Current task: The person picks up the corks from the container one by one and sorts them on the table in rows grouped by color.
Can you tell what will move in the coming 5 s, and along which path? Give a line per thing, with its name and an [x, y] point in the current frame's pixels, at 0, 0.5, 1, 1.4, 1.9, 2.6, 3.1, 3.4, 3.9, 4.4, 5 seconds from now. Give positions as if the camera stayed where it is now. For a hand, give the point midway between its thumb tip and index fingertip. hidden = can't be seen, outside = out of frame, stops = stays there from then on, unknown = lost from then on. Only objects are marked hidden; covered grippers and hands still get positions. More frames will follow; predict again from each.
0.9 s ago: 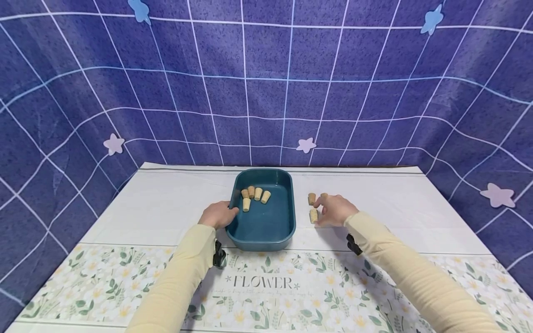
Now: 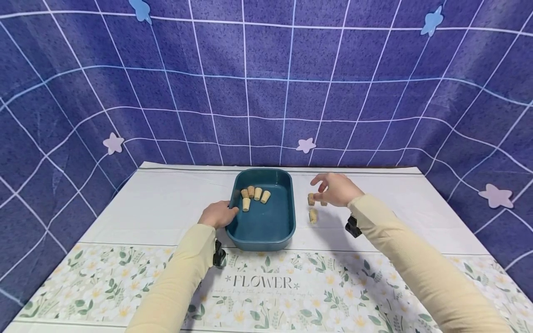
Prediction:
right hand: [306, 191] [291, 186] [277, 186] [266, 188] [254, 189] [248, 194] [243, 198] [240, 202] [239, 208] stops

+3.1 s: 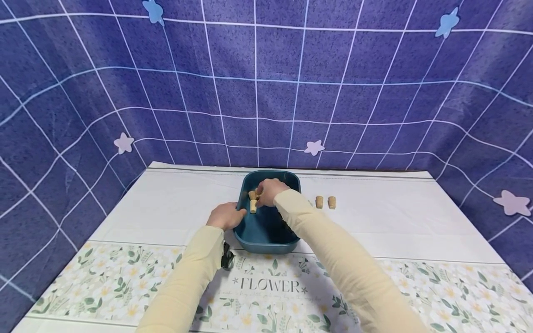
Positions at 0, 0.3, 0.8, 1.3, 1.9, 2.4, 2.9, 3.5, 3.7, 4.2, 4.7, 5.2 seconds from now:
light beige cork: [253, 206] [253, 206] [252, 209] [250, 210] [250, 207] [252, 201] [256, 198] [263, 197] [266, 197] [275, 196] [291, 195] [307, 197]
right hand: [251, 199] [248, 204] [247, 210] [246, 213] [245, 210] [247, 202] [251, 201] [256, 198] [258, 198] [268, 197] [284, 197] [303, 199]

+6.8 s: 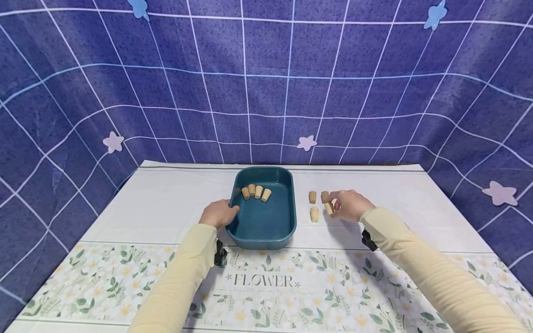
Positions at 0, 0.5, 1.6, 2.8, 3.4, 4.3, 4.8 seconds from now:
right hand: [323, 210] [325, 215] [323, 216] [323, 216] [320, 196] [297, 179] [278, 179]

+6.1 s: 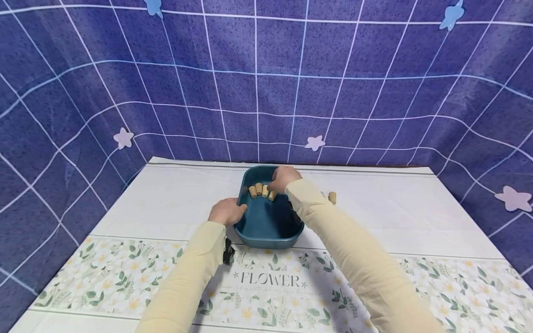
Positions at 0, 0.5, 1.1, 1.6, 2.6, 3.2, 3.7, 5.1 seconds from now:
light beige cork: [272, 196] [272, 196] hidden hidden [272, 188] [276, 187] [291, 185] [345, 194]
right hand: [266, 186] [266, 193] [266, 197] [267, 197] [267, 192] [270, 189] [283, 186] [338, 196]

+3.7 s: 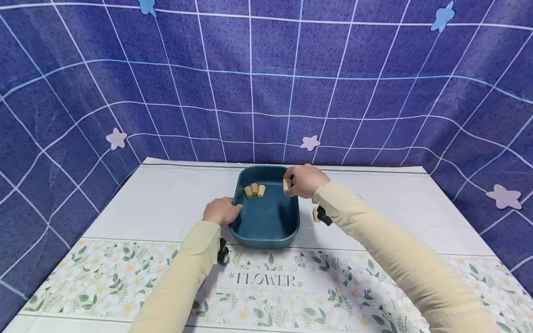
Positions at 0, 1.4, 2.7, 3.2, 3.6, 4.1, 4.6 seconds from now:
light beige cork: [286, 185] [340, 194] [350, 214] stops
right hand: [279, 186] [333, 196] [345, 216] [345, 216] [346, 211] [333, 194] [310, 187]

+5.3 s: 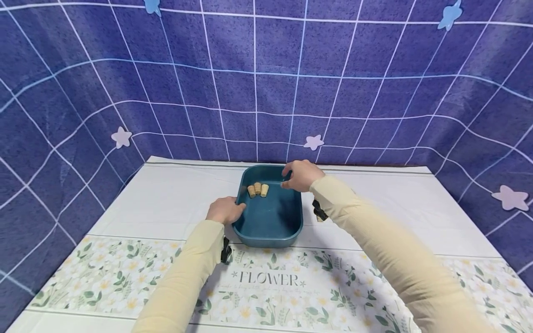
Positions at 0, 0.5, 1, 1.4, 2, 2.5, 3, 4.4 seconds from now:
light beige cork: [264, 190] [264, 190] [264, 190] [263, 190] [264, 190] [266, 187] [267, 180] [310, 178]
right hand: [276, 181] [263, 183] [259, 189] [259, 193] [261, 193] [262, 191] [263, 184] [305, 180]

